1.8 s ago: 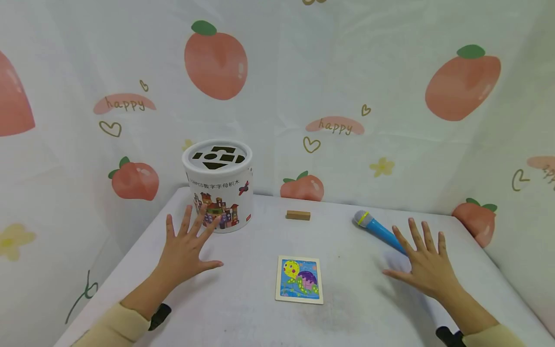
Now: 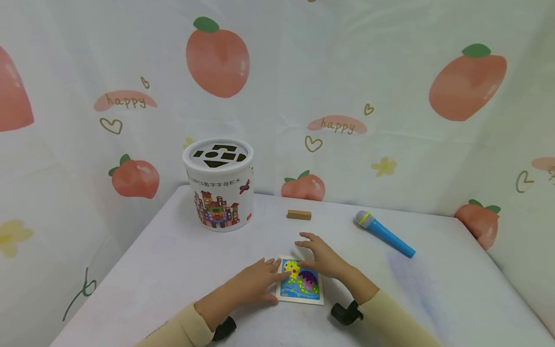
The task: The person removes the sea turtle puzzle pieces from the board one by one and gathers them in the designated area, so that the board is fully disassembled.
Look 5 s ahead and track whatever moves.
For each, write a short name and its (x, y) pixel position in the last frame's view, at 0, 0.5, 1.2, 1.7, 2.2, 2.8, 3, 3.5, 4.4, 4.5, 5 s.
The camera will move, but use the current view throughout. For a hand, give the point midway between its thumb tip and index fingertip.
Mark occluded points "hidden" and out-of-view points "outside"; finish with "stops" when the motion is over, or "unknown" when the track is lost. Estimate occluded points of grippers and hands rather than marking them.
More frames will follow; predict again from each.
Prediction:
blue puzzle piece with yellow turtle face: (290, 266) (290, 266) (288, 266) (289, 266) (288, 266) (288, 265) (289, 265) (310, 261) (336, 265) stops
right hand: (294, 256) (284, 264) (283, 267) (283, 266) (286, 266) (286, 264) (287, 261) (308, 257) (337, 262) stops

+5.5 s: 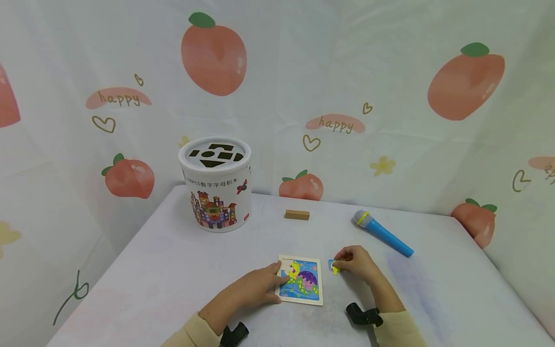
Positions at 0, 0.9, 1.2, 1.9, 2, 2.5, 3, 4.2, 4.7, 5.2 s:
right hand: (335, 265) (326, 253) (304, 257) (295, 267) (295, 267) (295, 265) (294, 264) (294, 263) (297, 265) (299, 262)

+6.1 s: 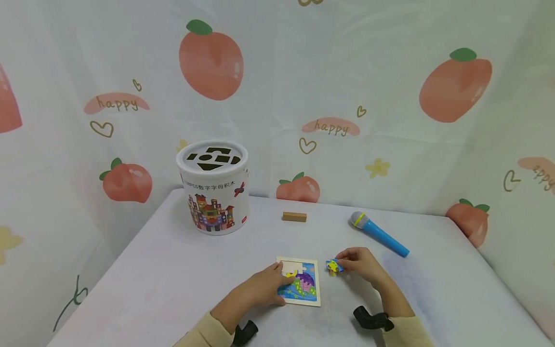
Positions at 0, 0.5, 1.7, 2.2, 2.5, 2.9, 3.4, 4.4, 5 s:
blue and yellow puzzle piece: (336, 265) (346, 267) (347, 268) (347, 268) (347, 267) (348, 268) (347, 268) hidden (351, 267)
right hand: (335, 263) (346, 264) (350, 273) (350, 272) (352, 271) (351, 273) (351, 268) (305, 265) (304, 267)

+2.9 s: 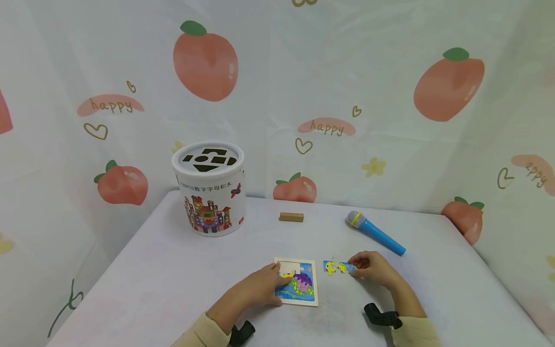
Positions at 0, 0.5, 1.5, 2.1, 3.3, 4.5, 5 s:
blue puzzle piece with purple tip: (306, 269) (306, 269) (306, 269) (306, 269) (305, 268) (314, 266) (338, 264)
left hand: (286, 296) (289, 298) (299, 298) stops
right hand: (348, 272) (348, 267) (303, 265) (302, 267) (302, 264) (312, 263) (336, 261)

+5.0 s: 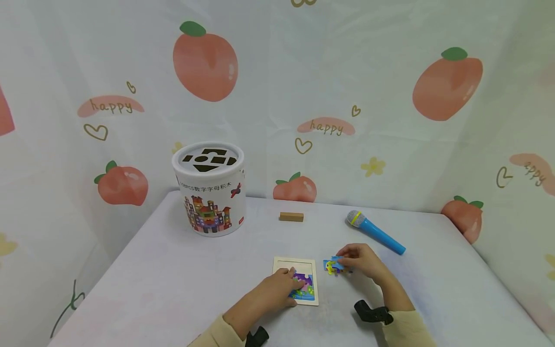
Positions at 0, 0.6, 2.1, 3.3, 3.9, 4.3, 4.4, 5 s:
blue puzzle piece with purple tip: (337, 263) (358, 266) (361, 268) stops
left hand: (300, 298) (300, 298) (300, 298) (278, 279) stops
right hand: (336, 260) (358, 264) (361, 272) (283, 279) stops

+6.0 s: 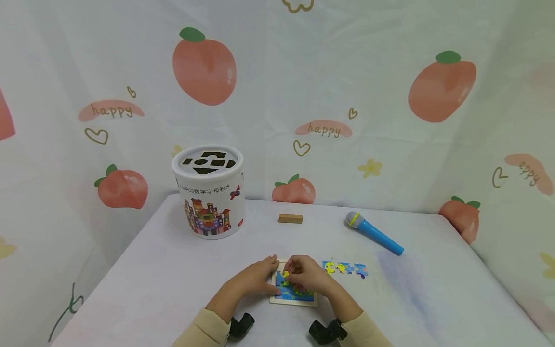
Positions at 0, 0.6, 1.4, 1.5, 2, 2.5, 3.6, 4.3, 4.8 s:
blue puzzle piece with turtle flipper: (283, 279) (308, 279) (330, 282) (331, 282) (331, 283) (331, 282) (331, 285) hidden hidden
right hand: (282, 277) (307, 278) (329, 282) (330, 282) (333, 285) (333, 289) (322, 276) (291, 280) (290, 279)

